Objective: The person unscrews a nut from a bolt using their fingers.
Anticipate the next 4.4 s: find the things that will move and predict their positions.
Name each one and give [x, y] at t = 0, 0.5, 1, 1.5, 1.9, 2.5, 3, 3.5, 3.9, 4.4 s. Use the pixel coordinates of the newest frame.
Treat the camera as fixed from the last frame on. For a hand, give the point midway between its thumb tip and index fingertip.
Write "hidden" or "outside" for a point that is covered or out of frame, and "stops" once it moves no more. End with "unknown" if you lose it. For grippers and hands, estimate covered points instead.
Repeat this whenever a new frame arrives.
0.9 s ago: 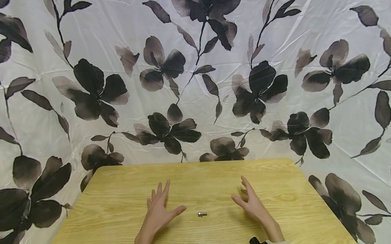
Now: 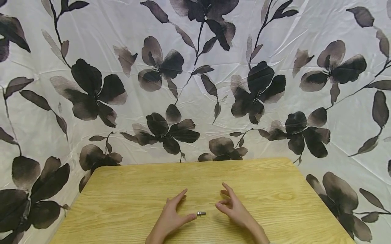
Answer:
left hand: [186, 200] [188, 205] [190, 210] [191, 213] [192, 214] [193, 214] [194, 215] [194, 215] [193, 212] [194, 206]
right hand: [214, 191] [204, 200] [200, 206] [199, 212] [198, 214] [198, 214] [197, 215] [197, 214] [197, 211] [197, 205]

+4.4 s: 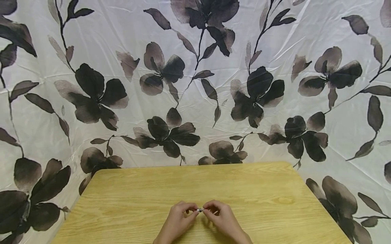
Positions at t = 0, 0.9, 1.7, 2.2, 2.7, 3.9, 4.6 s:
small silver bolt: [200, 210] [200, 196] stops
small silver hex nut: [200, 210] [199, 196] stops
left hand: [194, 209] [193, 196] stops
right hand: [197, 208] [198, 194] stops

